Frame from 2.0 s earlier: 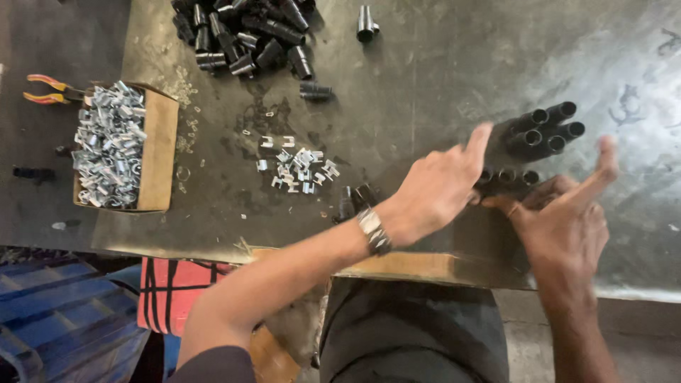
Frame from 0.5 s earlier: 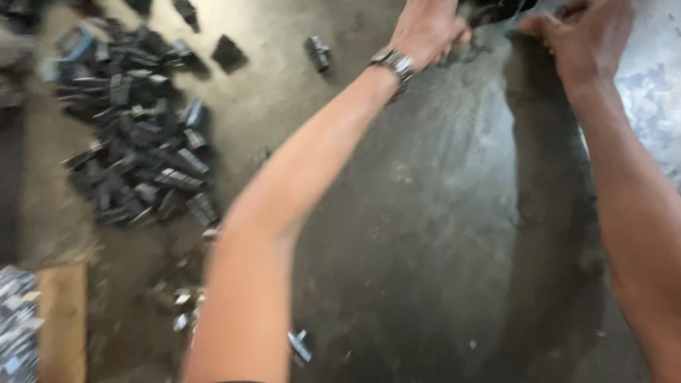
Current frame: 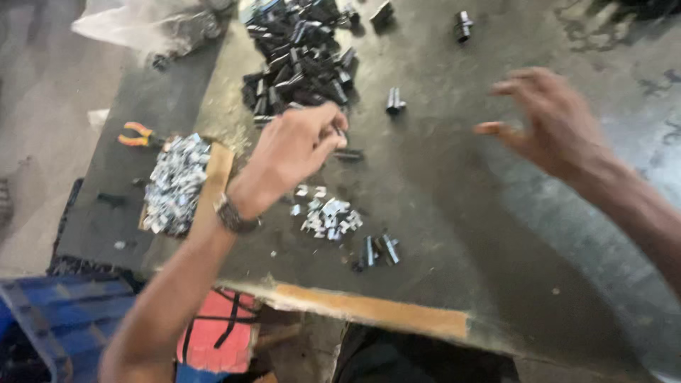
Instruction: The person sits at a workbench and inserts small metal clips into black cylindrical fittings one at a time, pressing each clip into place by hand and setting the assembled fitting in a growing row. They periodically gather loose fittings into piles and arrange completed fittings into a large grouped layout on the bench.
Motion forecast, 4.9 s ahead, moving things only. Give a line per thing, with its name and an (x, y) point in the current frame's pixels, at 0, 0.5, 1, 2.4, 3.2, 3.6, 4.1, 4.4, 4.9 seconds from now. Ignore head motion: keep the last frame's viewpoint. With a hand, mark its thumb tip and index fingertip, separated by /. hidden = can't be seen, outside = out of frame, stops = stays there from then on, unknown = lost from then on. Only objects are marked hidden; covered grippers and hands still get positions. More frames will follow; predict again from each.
black cylindrical fitting: (347, 155) (341, 164) (442, 188) (434, 288) (448, 284) (440, 286) (446, 284) (446, 285) (524, 250)
small metal clip: hidden hidden hidden (421, 285) (438, 281) (432, 283) (436, 280) hidden hidden
left hand: (345, 140)/(342, 126) (357, 262)/(346, 237) (397, 254)/(383, 216) (423, 294)/(421, 274) (448, 293)/(438, 266) (438, 294)/(433, 277) (445, 289)/(440, 267) (444, 294)/(441, 269) (372, 247)/(361, 227)
right hand: (484, 133)/(500, 92) (337, 174)/(336, 149) (438, 202)/(440, 176) (431, 297)/(438, 273) (447, 295)/(451, 268) (444, 296)/(448, 273) (444, 293)/(452, 271) (445, 293)/(453, 272) (489, 245)/(514, 231)

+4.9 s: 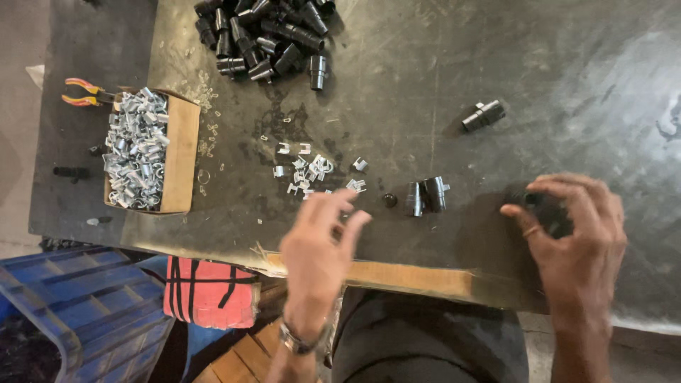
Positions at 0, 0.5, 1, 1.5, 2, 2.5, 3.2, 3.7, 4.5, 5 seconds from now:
black cylindrical fitting: (543, 205) (525, 197) stops
black cylindrical fitting: (416, 199) (413, 199) (436, 250) (441, 263) (429, 263) (424, 259) (541, 226) stops
black cylindrical fitting: (435, 194) (435, 194) (435, 194) (435, 194) (435, 194) (435, 194) (435, 194) (434, 226) (428, 259) (429, 257)
small metal clip: hidden hidden (378, 240) (418, 263) (415, 261) (412, 257) hidden hidden hidden hidden
small metal clip: hidden hidden (349, 201) (349, 201) (349, 201) (349, 201) (349, 201) (373, 233) (410, 258) (417, 256)
left hand: (367, 214)/(354, 192) (348, 212)/(342, 193) (380, 244)/(374, 228) (418, 271)/(415, 250) (416, 270)/(414, 249) (417, 266)/(416, 245) (352, 214)/(343, 190) (377, 244)/(366, 217) (411, 268)/(405, 244) (421, 271)/(418, 240)
right hand: (502, 203)/(534, 186) (427, 235)/(395, 193) (409, 269)/(430, 227) (433, 273)/(440, 240) (429, 270)/(426, 234) (430, 268)/(422, 233) (488, 250)/(547, 236) (432, 247)/(436, 201) (418, 268)/(429, 240) (422, 267)/(434, 245)

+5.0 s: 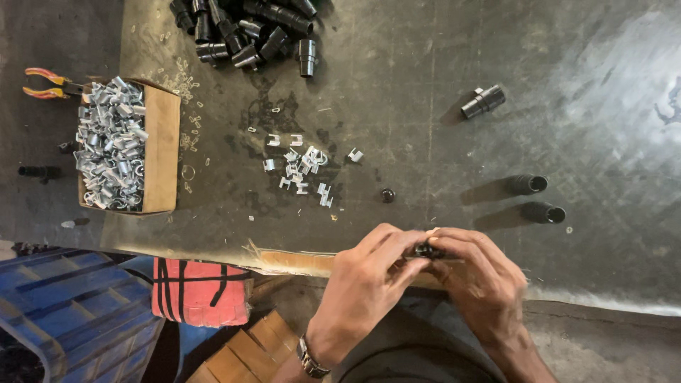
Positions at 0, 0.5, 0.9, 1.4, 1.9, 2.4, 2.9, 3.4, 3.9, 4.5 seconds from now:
black cylindrical fitting: (483, 102) (483, 102) (483, 102) (483, 102) (483, 102) (414, 172) (415, 235) (400, 261) (413, 257) (407, 259)
black cylindrical fitting: (430, 250) (445, 242) (488, 189) stops
handful of black fittings: hidden hidden hidden (285, 16) (312, 94) (324, 108) stops
small metal clip: hidden hidden hidden hidden hidden hidden hidden (305, 223) (356, 254) (388, 267)
left hand: (426, 266)/(422, 234) (450, 254)/(448, 231) (486, 210)/(482, 170) (334, 32)/outside (408, 150)/(386, 93) (396, 188)/(409, 165) (363, 183)/(363, 156) (307, 228)/(304, 219) (355, 263)/(356, 242) (394, 278)/(380, 257)
right hand: (425, 261)/(438, 238) (448, 256)/(469, 227) (459, 267)/(477, 260) (395, 261)/(401, 253) (399, 258)/(405, 250) (409, 250)/(438, 214) (394, 246)/(407, 210) (367, 273)/(388, 251) (400, 273)/(407, 246) (400, 274)/(408, 248)

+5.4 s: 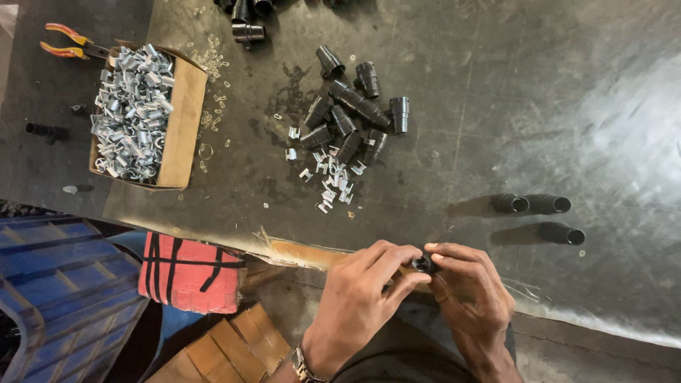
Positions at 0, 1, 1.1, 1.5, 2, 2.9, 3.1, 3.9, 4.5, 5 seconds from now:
black cylindrical fitting: (425, 262) (456, 209) (458, 208) (468, 218) (466, 256) (453, 264) (453, 265) (453, 265) (451, 222) (503, 214)
left hand: (425, 277)/(413, 257) (465, 219)/(465, 195) (468, 223)/(469, 199) (481, 229)/(484, 204) (455, 267)/(449, 249) (435, 274)/(437, 264) (436, 276)/(438, 263) (445, 278)/(444, 257) (463, 239)/(459, 212) (413, 193)/(405, 169)
right hand: (425, 272)/(438, 255) (479, 275)/(501, 268) (479, 276)/(500, 269) (479, 268)/(507, 245) (466, 271)/(484, 239) (449, 280)/(458, 250) (448, 279)/(459, 252) (447, 278)/(461, 253) (491, 279)/(522, 263) (475, 296)/(488, 283)

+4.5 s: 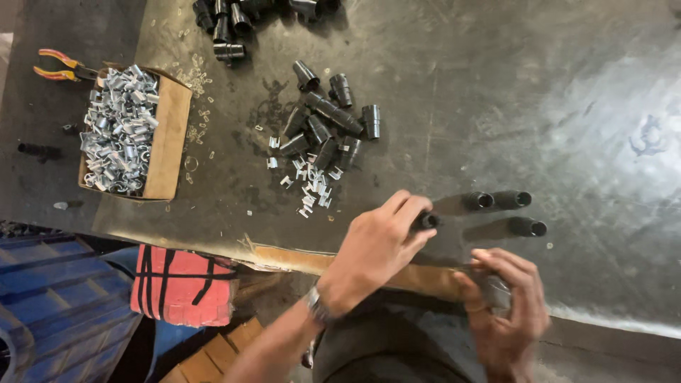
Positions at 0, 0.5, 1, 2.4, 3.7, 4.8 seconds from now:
black cylindrical fitting: (424, 221) (472, 211) stops
black cylindrical fitting: (349, 151) (349, 151) (383, 203) (368, 253) (473, 171) (473, 171)
black cylindrical fitting: (326, 153) (326, 153) (326, 153) (326, 153) (326, 153) (359, 192)
left hand: (431, 235)/(426, 209) (380, 193)/(372, 171) (385, 229)/(387, 181) (332, 248)/(329, 225) (434, 224)/(424, 186) (333, 237)/(332, 225)
right hand: (459, 271)/(485, 254) (446, 289)/(456, 276) (399, 267)/(409, 230) (358, 265)/(367, 238) (418, 276)/(438, 267) (368, 217)/(345, 182)

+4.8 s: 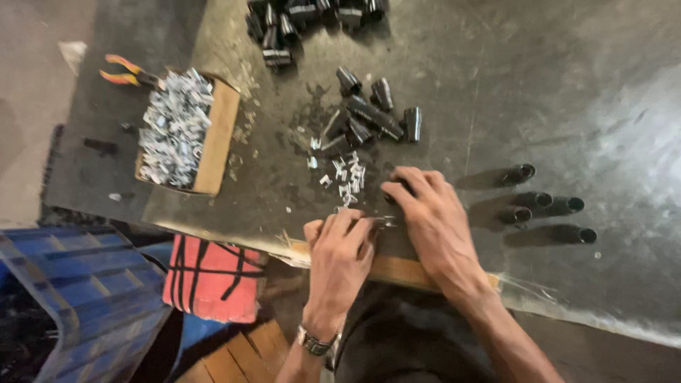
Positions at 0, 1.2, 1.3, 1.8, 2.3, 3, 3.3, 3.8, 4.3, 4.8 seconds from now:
black cylindrical fitting: (398, 191) (433, 255) (430, 253) (440, 220) (509, 188) (509, 194) (512, 194) (496, 195) (491, 194) (511, 189)
small metal clip: (377, 221) (419, 251) hidden hidden hidden hidden hidden hidden hidden hidden
left hand: (374, 233)/(374, 220) (423, 265)/(421, 238) (432, 272)/(422, 228) (451, 230)/(442, 212) (491, 218)/(484, 181) (503, 216)/(505, 187) (497, 211)/(506, 188) (480, 214)/(493, 183) (480, 207)/(488, 183) (471, 211)/(492, 184)
right hand: (410, 215)/(388, 180) (429, 265)/(436, 244) (427, 264)/(439, 243) (466, 272)/(487, 253) (471, 266)/(486, 255) (458, 263)/(467, 254) (456, 265)/(467, 258) (456, 267)/(464, 259) stops

